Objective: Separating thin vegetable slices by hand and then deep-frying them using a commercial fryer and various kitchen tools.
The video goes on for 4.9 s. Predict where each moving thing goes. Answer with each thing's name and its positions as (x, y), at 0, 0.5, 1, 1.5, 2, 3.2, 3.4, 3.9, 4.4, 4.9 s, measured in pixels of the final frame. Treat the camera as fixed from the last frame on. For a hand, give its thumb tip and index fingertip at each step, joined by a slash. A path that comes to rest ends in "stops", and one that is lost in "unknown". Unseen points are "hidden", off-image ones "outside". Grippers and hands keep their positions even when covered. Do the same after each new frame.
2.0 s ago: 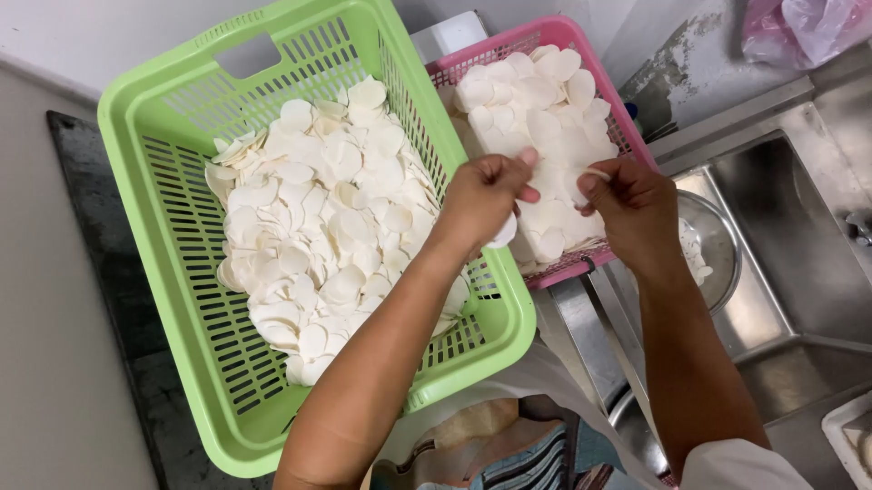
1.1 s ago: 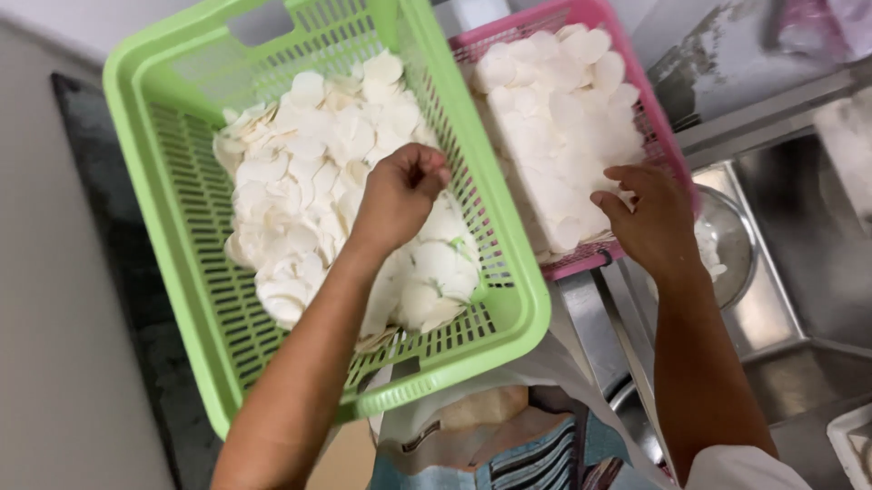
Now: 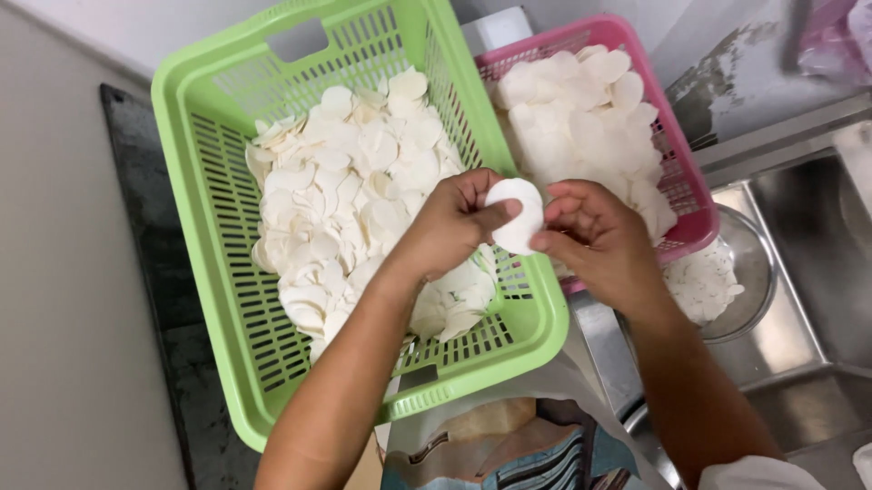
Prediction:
small stack of white slices: (515, 215) (561, 186) (566, 149) (588, 143) (598, 149) (686, 189) hidden hidden hidden hidden
thin white vegetable slice: hidden hidden (643, 185) (650, 154) hidden hidden hidden hidden hidden hidden
left hand: (519, 207)/(516, 204) (571, 163)/(559, 168) (582, 143)/(564, 135) (607, 136)/(584, 129) (606, 143)/(603, 140) (713, 214)/(688, 186) (690, 191)/(671, 174) (423, 236)/(414, 214) (456, 216)/(437, 215) (454, 217)/(451, 205)
right hand: (531, 247)/(548, 193) (576, 208)/(592, 169) (636, 179)/(646, 150) (654, 157)/(667, 137) (641, 171)/(644, 140) (694, 182)/(687, 170) (739, 216)/(727, 209) (722, 276)/(725, 270) (671, 298)/(673, 291) (665, 330)/(666, 321)

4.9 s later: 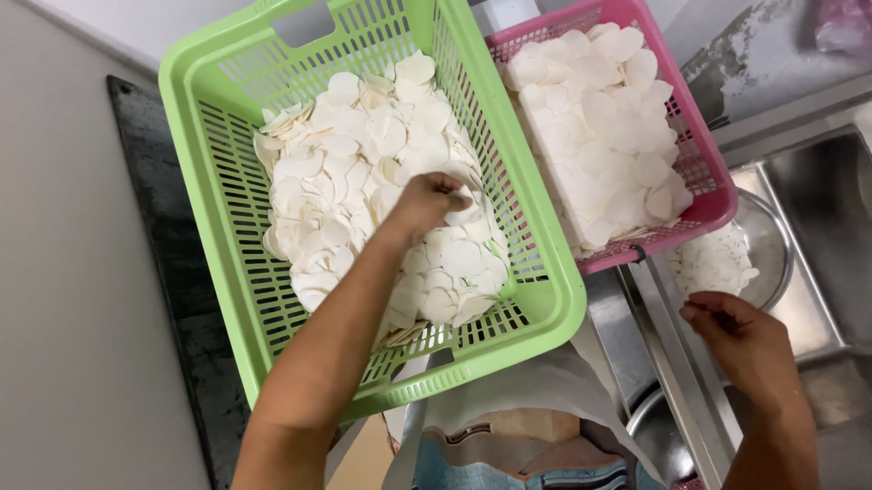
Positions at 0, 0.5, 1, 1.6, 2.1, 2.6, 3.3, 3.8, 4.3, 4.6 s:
small stack of white slices: (463, 207) (569, 187) (628, 150) hidden hidden hidden hidden hidden hidden hidden
small stack of white slices: hidden hidden hidden hidden hidden hidden (487, 274) (512, 193) (616, 169) (642, 167)
left hand: (468, 203)/(465, 191) (562, 177)/(555, 164) (644, 154)/(629, 131) (600, 193)/(605, 173) (470, 195)/(467, 182) (444, 275)/(440, 261) (467, 305)/(478, 290) (517, 185)/(510, 188) (589, 165)/(595, 151) (591, 158)/(597, 141)
right hand: (687, 313)/(687, 304) (590, 206)/(591, 172) (687, 165)/(702, 143) (689, 167)/(687, 146) (577, 234)/(568, 222) (736, 195)/(738, 192) (756, 223)/(759, 215) (724, 186)/(725, 173) (648, 172)/(648, 151) (648, 169)/(651, 163)

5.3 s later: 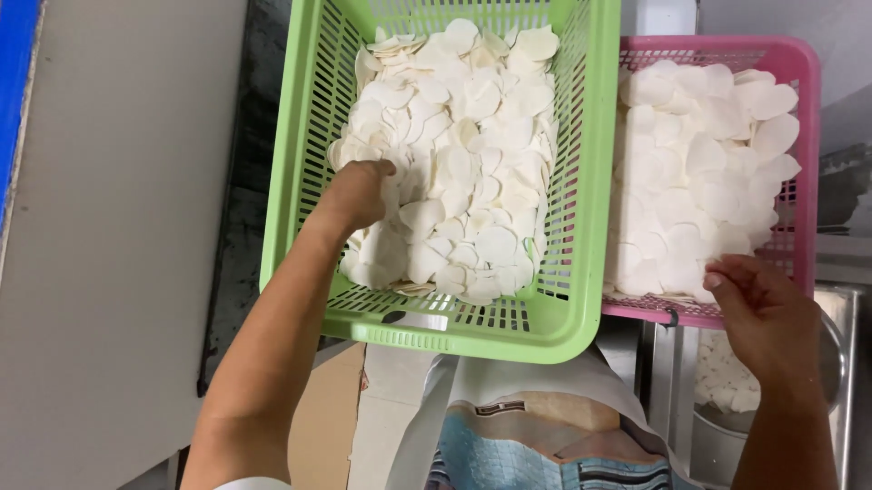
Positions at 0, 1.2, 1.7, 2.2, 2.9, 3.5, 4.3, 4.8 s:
handful of white vegetable slices: (395, 180) (609, 195) (638, 194) (646, 200) (671, 213) (697, 235) (658, 194) (642, 176)
thin white vegetable slice: hidden hidden hidden hidden hidden hidden (807, 256) (728, 170)
left hand: (354, 201)/(391, 168) (624, 178)/(608, 157) (665, 174)/(648, 152) (676, 193)/(659, 168) (701, 207)/(685, 178) (731, 245)/(719, 203) (666, 162)/(671, 143) (645, 140)/(645, 128)
right hand: (712, 278)/(716, 264) (623, 239)/(652, 201) (736, 220)/(747, 206) (668, 226)/(723, 190) (731, 235)/(762, 213) (723, 278)/(779, 230) (797, 238)/(816, 233) (754, 185)/(764, 170)

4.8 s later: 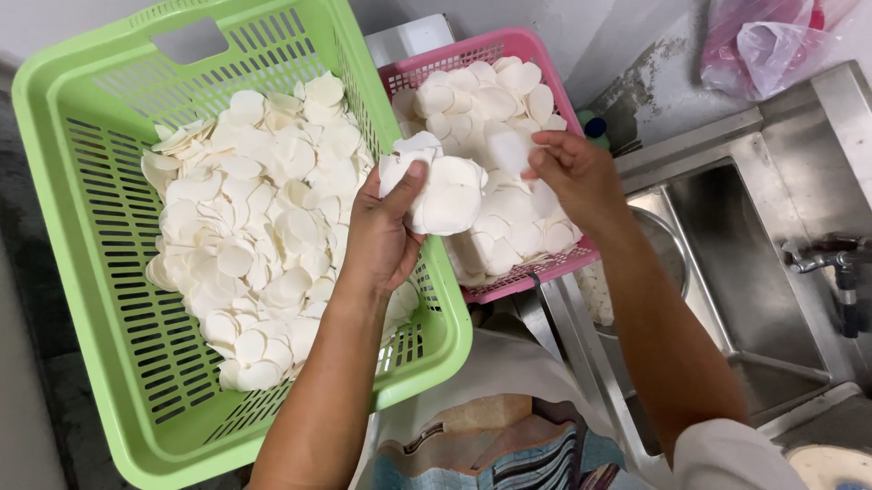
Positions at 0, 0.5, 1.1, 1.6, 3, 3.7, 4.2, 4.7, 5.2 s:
handful of white vegetable slices: (436, 188) (441, 190) (484, 209) (456, 194) (434, 184) (428, 184) (427, 183) (452, 196) (456, 200)
thin white vegetable slice: hidden hidden hidden (556, 203) (546, 195) (540, 199) (515, 203) hidden hidden
left hand: (419, 160)/(420, 147) (424, 165)/(426, 152) (481, 191)/(475, 172) (452, 179)/(445, 160) (426, 171)/(417, 150) (419, 168)/(410, 148) (416, 168)/(407, 149) (455, 183)/(443, 163) (450, 185)/(444, 165)
right hand: (531, 155)/(534, 140) (568, 195)/(568, 188) (492, 231)/(512, 197) (548, 198)/(554, 187) (557, 190)/(556, 197) (514, 198)/(522, 185) (502, 210)/(503, 183) (517, 197)/(518, 175) (534, 191)/(538, 173)

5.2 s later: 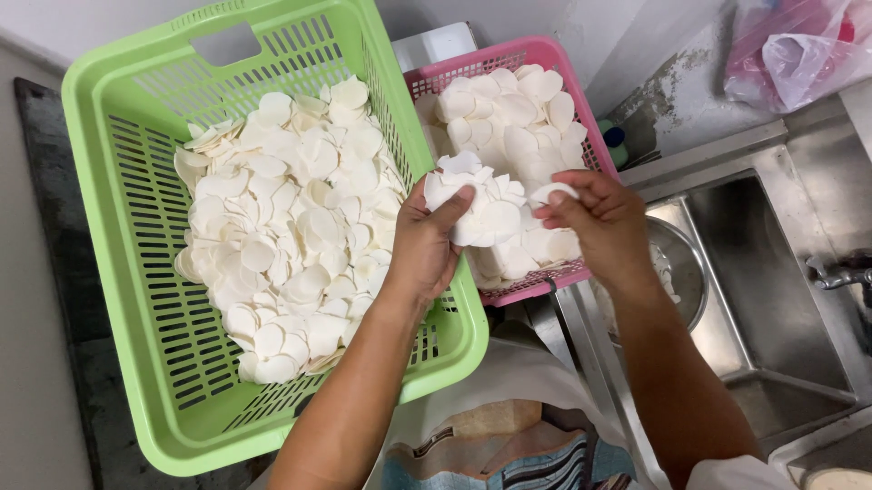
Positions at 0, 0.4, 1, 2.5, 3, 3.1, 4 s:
handful of white vegetable slices: (474, 203) (485, 208) (506, 224) (501, 224) (506, 223) (504, 220) (487, 183)
thin white vegetable slice: hidden hidden hidden hidden (560, 204) (570, 205) (601, 193)
left hand: (469, 187)/(464, 168) (484, 189)/(479, 170) (509, 220)/(507, 192) (507, 206)/(507, 192) (508, 214)/(506, 190) (504, 213)/(502, 186) (487, 176)/(485, 147)
right hand: (552, 196)/(556, 178) (530, 213)/(540, 185) (529, 204)/(535, 177) (508, 221)/(515, 196) (530, 222)/(541, 202) (541, 214)/(547, 199) (581, 176)/(578, 186)

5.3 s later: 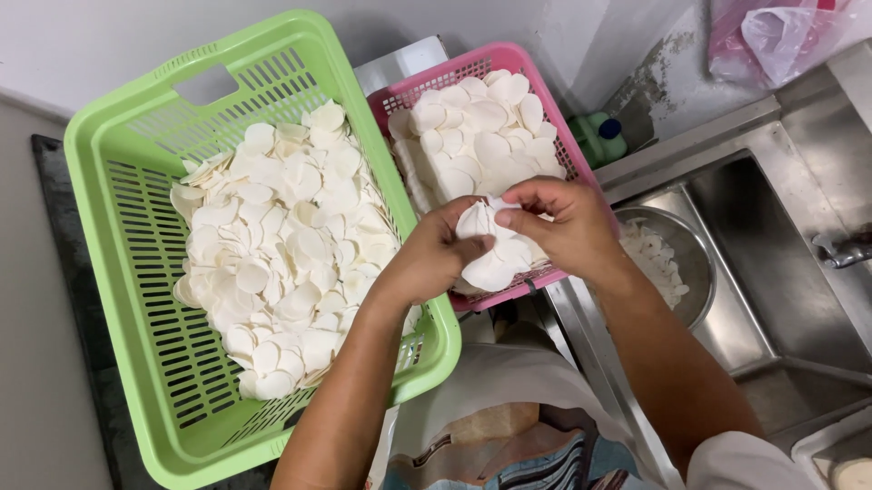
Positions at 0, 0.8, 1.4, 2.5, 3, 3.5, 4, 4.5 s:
handful of white vegetable slices: (493, 245) (479, 244) (506, 253) (482, 243) (481, 239) (442, 204) (460, 197) (454, 201)
thin white vegetable slice: hidden hidden hidden (536, 209) (508, 197) hidden hidden hidden
thin white vegetable slice: hidden hidden hidden hidden hidden hidden (513, 167) (525, 189)
left hand: (491, 247)/(504, 216) (483, 231)/(476, 213) (512, 262)/(510, 228) (496, 235)/(494, 212) (491, 209)/(490, 208) (444, 191)/(439, 172) (468, 191)/(477, 167) (469, 188)/(475, 184)
right hand: (499, 221)/(502, 198) (647, 232)/(651, 225) (530, 218)/(529, 200) (524, 193)/(542, 182) (510, 192)/(514, 178) (511, 163)/(533, 130) (514, 163)/(520, 164) (516, 170)/(527, 171)

